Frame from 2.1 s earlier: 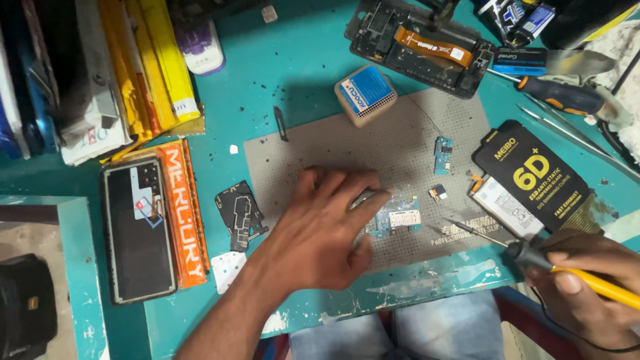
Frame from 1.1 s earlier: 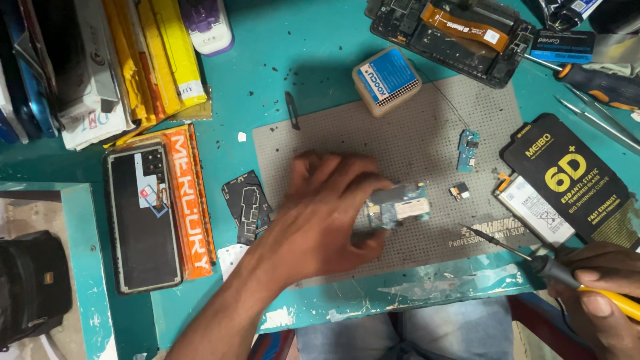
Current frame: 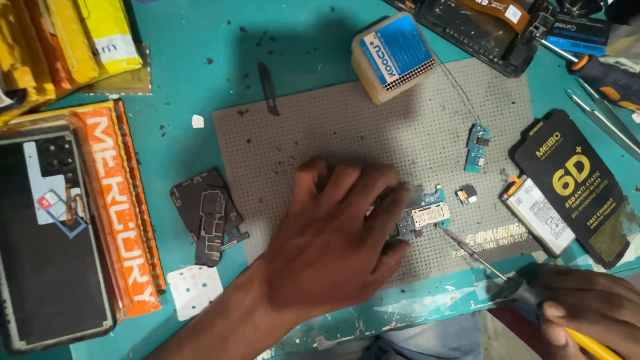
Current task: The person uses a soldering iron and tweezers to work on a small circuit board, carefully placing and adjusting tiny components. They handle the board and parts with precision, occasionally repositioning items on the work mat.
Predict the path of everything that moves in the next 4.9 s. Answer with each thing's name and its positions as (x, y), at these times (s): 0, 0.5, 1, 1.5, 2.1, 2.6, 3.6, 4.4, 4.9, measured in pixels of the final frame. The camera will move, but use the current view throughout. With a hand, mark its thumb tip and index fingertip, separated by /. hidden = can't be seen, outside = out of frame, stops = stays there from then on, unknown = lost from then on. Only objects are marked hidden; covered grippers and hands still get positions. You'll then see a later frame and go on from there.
right hand: (541, 317)/(551, 304) (530, 313)/(541, 304) (531, 315)/(544, 307) (537, 321)/(547, 310) (535, 321)/(545, 311) (540, 326)/(549, 312) (548, 330)/(551, 321) (544, 328)/(553, 312) (548, 328)/(558, 311)

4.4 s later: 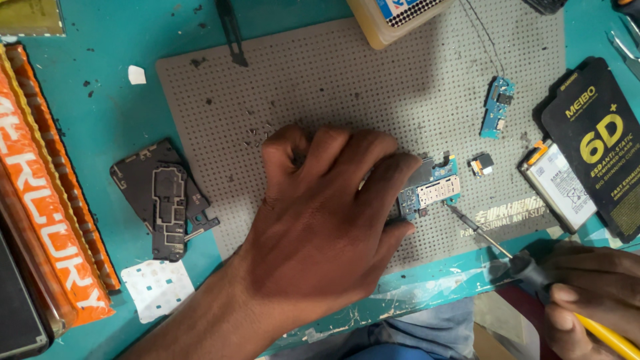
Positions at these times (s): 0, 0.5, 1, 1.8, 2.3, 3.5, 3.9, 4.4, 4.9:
yellow-handled soldering iron: (531, 273) (534, 273) (535, 272) (534, 271) (534, 271) (536, 270) (545, 275) (563, 282) (552, 283)
phone motherboard with metal SIM slot: (425, 187) (426, 185) (426, 185) (426, 186) (426, 187) (427, 187) (427, 187) (450, 177) (447, 174)
left hand: (407, 239)/(408, 169) (409, 239)/(410, 170) (409, 237)/(411, 168) (410, 239)/(411, 171) (411, 239)/(413, 170) (411, 241)/(415, 169) (412, 241)/(409, 166) (433, 219)/(429, 199) (442, 238)/(437, 215)
right hand: (549, 308)/(561, 292) (553, 306)/(566, 290) (552, 305)/(564, 289) (549, 303)/(562, 288) (551, 303)/(560, 289) (553, 304)/(566, 285) (566, 307)/(588, 285) (583, 311)/(571, 293) (578, 312)/(571, 300)

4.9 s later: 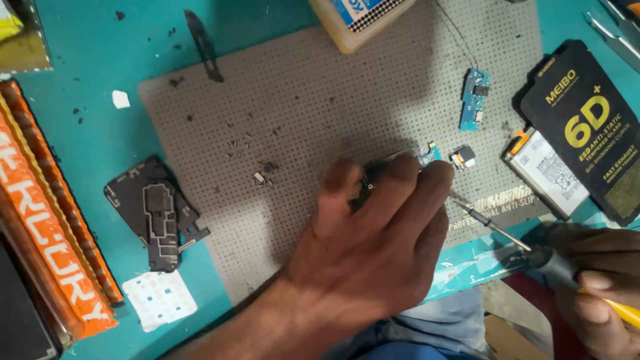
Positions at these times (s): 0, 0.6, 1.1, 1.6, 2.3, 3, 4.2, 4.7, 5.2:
yellow-handled soldering iron: (554, 266) (616, 248) (606, 238) (590, 239) (591, 231) (587, 227) (578, 272) (573, 271) (569, 271)
phone motherboard with metal SIM slot: (422, 163) (433, 162) (425, 163) (453, 189) (450, 201) (440, 199) (406, 176) (408, 176) (406, 170)
left hand: (423, 225)/(417, 204) (432, 230)/(429, 208) (448, 220)/(441, 200) (459, 217)/(466, 215) (440, 212)/(437, 205) (429, 206)/(422, 194) (432, 217)/(427, 209) (411, 220)/(410, 209) (409, 207)/(406, 201)
right hand: (581, 293)/(574, 282) (611, 274)/(589, 279) (612, 262)/(592, 263) (605, 264)/(582, 259) (599, 254)/(578, 250) (597, 257)/(576, 251) (589, 279)/(572, 269) (586, 281)/(571, 271) (585, 284)/(572, 274)

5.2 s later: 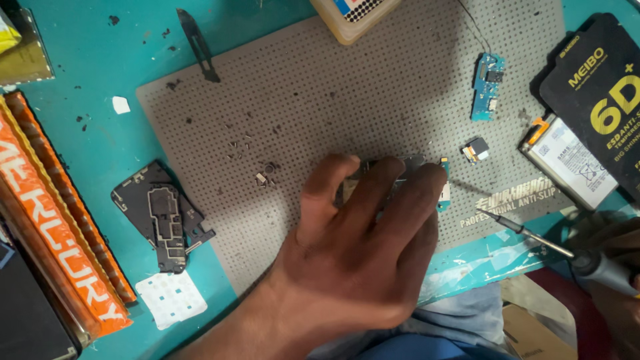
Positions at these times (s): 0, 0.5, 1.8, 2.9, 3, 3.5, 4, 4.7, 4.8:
yellow-handled soldering iron: (602, 270) (600, 271) (546, 275) (550, 273) (553, 273) (586, 262) (630, 233) outside outside
phone motherboard with metal SIM slot: (406, 176) (408, 179) (406, 178) (406, 171) (405, 172) (433, 200) (417, 195) (410, 189) (409, 188)
left hand: (409, 215)/(406, 209) (413, 217)/(407, 206) (415, 210)/(407, 206) (412, 206)/(413, 198) (410, 211)/(416, 198) (416, 217)/(424, 193) (405, 258)/(406, 181) (418, 284)/(433, 206) (423, 290)/(434, 203)
right hand: (620, 284)/(605, 273) (618, 286)/(605, 274) (587, 314)/(588, 292) (598, 319)/(591, 294) (592, 311)/(591, 292) (619, 292)/(599, 269) outside/(606, 241) outside outside

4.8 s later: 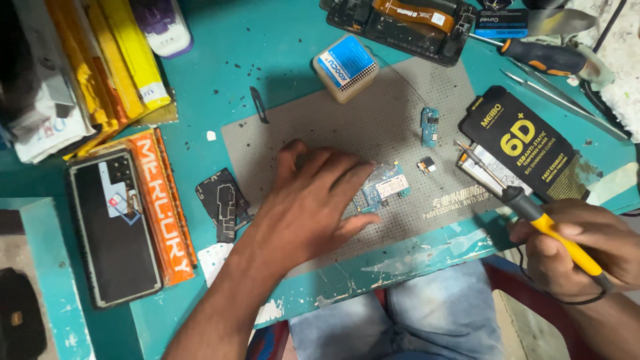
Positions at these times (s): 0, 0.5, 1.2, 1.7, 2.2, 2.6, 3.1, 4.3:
yellow-handled soldering iron: (524, 205) outside outside outside outside outside outside hidden
phone motherboard with metal SIM slot: (380, 187) (394, 191) (376, 192) stops
left hand: (374, 225)/(370, 166) (417, 232)/(424, 220) outside outside outside outside outside (346, 196)/(335, 174)
right hand: (547, 227)/(552, 217) outside outside outside outside outside outside (440, 211)/(429, 195)

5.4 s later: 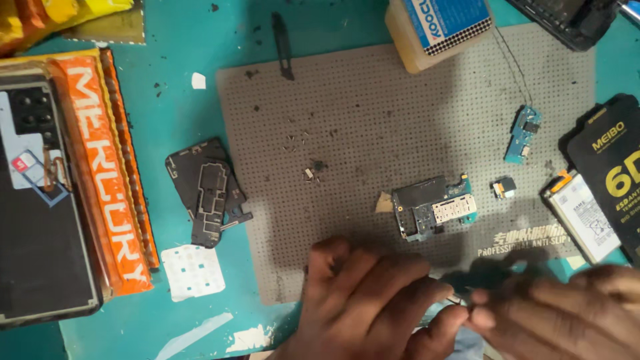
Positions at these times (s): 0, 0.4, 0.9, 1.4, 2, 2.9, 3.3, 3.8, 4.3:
phone motherboard with metal SIM slot: (433, 205) (433, 205) (433, 205) (433, 205) (433, 205) (426, 192) (423, 179) stops
tiny dark component: (458, 301) (460, 295) (463, 286) (460, 287) (466, 292) (438, 215) hidden hidden hidden
left hand: (455, 316)/(432, 288) (461, 315)/(438, 290) (444, 300)/(449, 277) (426, 299)/(429, 283) (432, 298)/(448, 291) (435, 233)/(423, 211) (423, 223)/(416, 199) (423, 216)/(416, 194) (418, 224)/(424, 191)
right hand: (483, 310)/(474, 316) (468, 300)/(477, 299) (464, 292)/(480, 270) (460, 294)/(480, 269) (463, 305)/(459, 284) (460, 227)/(470, 193) (451, 224)/(455, 191) (451, 217)/(460, 193) (461, 216)/(466, 191)

